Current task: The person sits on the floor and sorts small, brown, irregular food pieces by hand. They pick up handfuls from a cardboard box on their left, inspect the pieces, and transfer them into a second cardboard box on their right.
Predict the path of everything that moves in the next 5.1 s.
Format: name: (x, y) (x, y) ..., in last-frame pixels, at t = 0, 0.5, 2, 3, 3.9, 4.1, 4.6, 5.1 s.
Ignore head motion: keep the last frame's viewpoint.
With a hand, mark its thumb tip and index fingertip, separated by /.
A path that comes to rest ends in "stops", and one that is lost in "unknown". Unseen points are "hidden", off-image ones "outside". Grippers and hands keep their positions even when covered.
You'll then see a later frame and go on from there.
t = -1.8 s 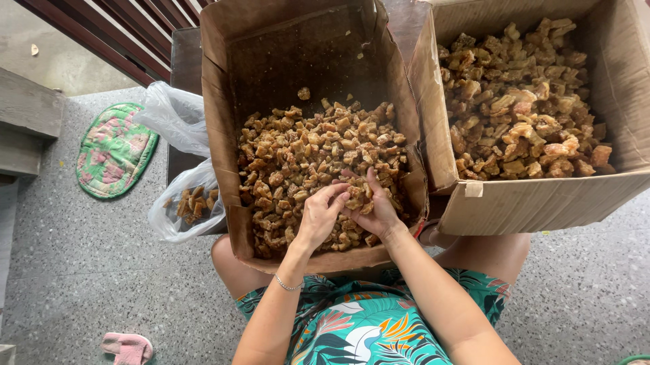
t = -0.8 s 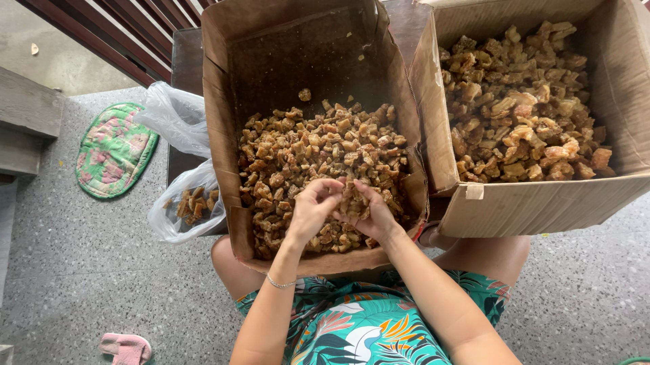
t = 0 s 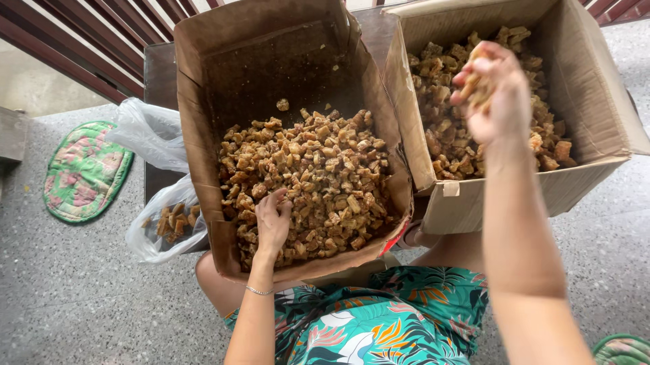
handful of brown food pieces: hidden hidden (319, 200) (337, 199) (353, 188) stops
left hand: (288, 203)/(283, 190) (287, 202)/(284, 190) (299, 186)/(309, 185) (319, 203)/(315, 179) (287, 206)/(286, 188) (312, 214)/(304, 194) (314, 220)/(315, 192) (317, 202)/(318, 186)
right hand: (473, 60)/(479, 44) (478, 35)/(474, 30) (324, 188)/(314, 191) (347, 176)/(328, 176) (361, 171)/(344, 164) stops

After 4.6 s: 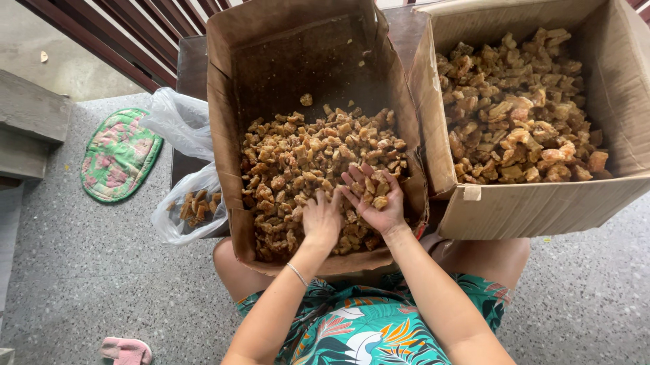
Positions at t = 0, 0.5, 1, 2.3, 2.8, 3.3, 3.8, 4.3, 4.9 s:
handful of brown food pieces: (374, 190) (371, 190) (372, 192) (368, 188) (367, 191) (363, 191) (401, 167) hidden hidden
left hand: (332, 214)/(335, 187) (336, 196)/(338, 181) (351, 197)/(369, 177) (312, 208)/(314, 192) (349, 182)/(358, 165) (329, 170)/(338, 152) (315, 215)/(303, 187) (311, 211)/(303, 188) (277, 207)/(258, 186)
right hand: (385, 171)/(365, 164) (387, 168)/(363, 160) (384, 169)/(356, 164) (388, 168)/(366, 161) (384, 170)/(360, 167) (384, 170)/(360, 167) (425, 138)/(402, 145) (544, 103)/(538, 101) (359, 175)/(353, 172)

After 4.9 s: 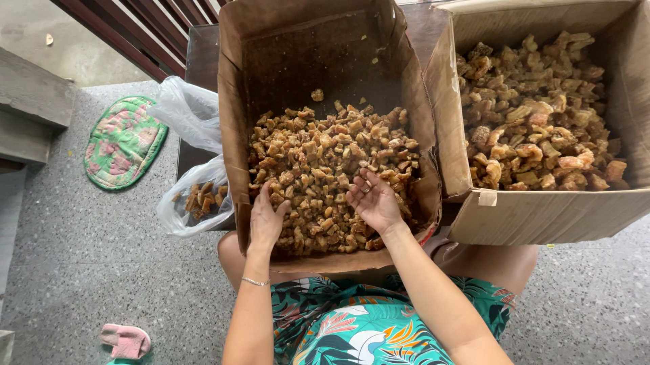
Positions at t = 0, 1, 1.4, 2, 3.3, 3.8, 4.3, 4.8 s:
handful of brown food pieces: hidden (337, 186) (340, 188) (343, 191) (343, 199) (345, 196) (356, 196) (363, 203)
left hand: (286, 204)/(267, 181) (335, 191)/(331, 181) (328, 186)/(335, 182) (337, 191)/(341, 185) (339, 191)/(337, 186) (346, 194)/(341, 185) (359, 201)/(358, 188) (351, 203)/(347, 190)
right hand: (371, 174)/(365, 171) (351, 194)/(340, 188) (359, 192)/(349, 190) (351, 193)/(346, 189) (348, 195)/(342, 194) (358, 182)/(349, 183) (366, 178)/(355, 181) (369, 181)/(362, 181)

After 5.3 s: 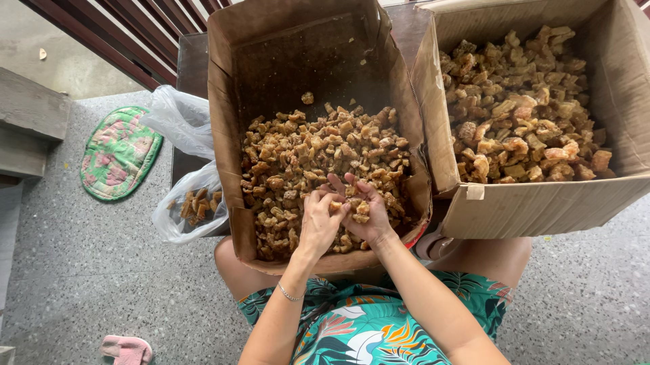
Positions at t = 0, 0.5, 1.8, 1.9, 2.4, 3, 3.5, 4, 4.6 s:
handful of brown food pieces: (354, 205) (337, 201) (344, 207) (341, 208) (351, 203) (356, 201) (345, 202) (349, 199) (530, 90)
left hand: (346, 205)/(341, 200) (324, 193)/(326, 194) (337, 186)/(340, 184) (330, 183)/(332, 181) (334, 185)/(334, 178) (295, 177)/(319, 173) (332, 198)/(316, 166) (298, 194)/(290, 175) (312, 250)/(286, 205)
right hand: (359, 184)/(350, 178) (343, 191)/(332, 187) (353, 178)/(332, 190) (349, 186)/(331, 194) (356, 183)/(350, 182) (368, 175)/(354, 179) (351, 181)/(336, 183) (361, 176)/(339, 178) (568, 62)/(550, 59)

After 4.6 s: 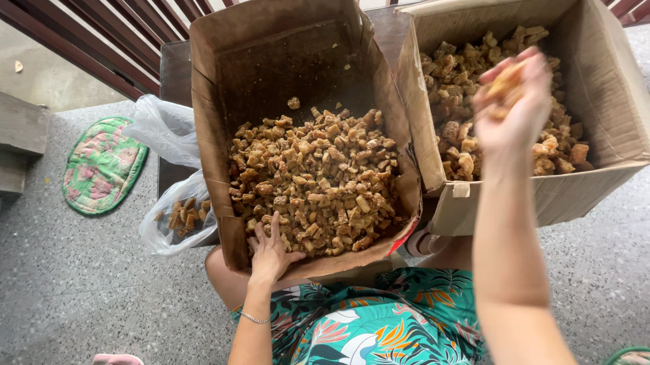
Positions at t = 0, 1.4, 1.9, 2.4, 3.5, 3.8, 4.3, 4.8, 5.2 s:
handful of brown food pieces: hidden (322, 196) (324, 200) (326, 206) (331, 205) (331, 206) (342, 208) (330, 212) (342, 199)
left hand: (303, 256)/(275, 212) (313, 187)/(312, 176) (302, 178)/(319, 185) (328, 204)/(324, 194) (323, 195)/(329, 190) (326, 200)/(318, 195) (340, 193)/(340, 183) (316, 186)/(324, 177) (325, 193)/(328, 180)
right hand: (538, 61)/(522, 59) (343, 182)/(327, 181) (345, 187)/(330, 181) (337, 189)/(327, 188) (342, 188)/(339, 187) (333, 192)/(331, 192) (367, 174)/(334, 182) (334, 198)/(324, 190) (355, 181)/(338, 183)

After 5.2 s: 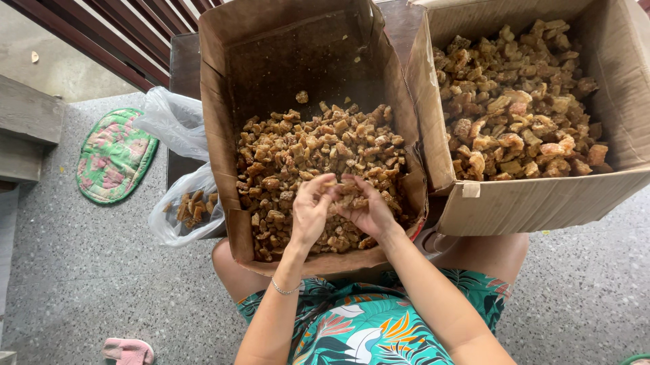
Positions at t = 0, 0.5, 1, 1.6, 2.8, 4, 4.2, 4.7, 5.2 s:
handful of brown food pieces: (349, 197) (347, 194) (341, 199) (342, 195) (446, 145) hidden hidden hidden hidden
handful of brown food pieces: hidden hidden hidden hidden hidden hidden (326, 178) (340, 181) (350, 192)
left hand: (332, 190)/(335, 177) (326, 191)/(331, 174) (321, 188)/(320, 175) (334, 190)/(329, 179) (316, 208)/(299, 186) (342, 216)/(338, 172) (329, 213)/(336, 188) (335, 189)/(339, 175) (343, 164)/(350, 163)
right hand: (362, 178)/(345, 180) (361, 179)/(350, 176) (346, 190)/(340, 184) (343, 190)/(342, 184) (447, 132)/(450, 120) (368, 172)/(366, 167) (371, 173)/(370, 169) (360, 166)/(336, 168) (371, 168)/(334, 169)

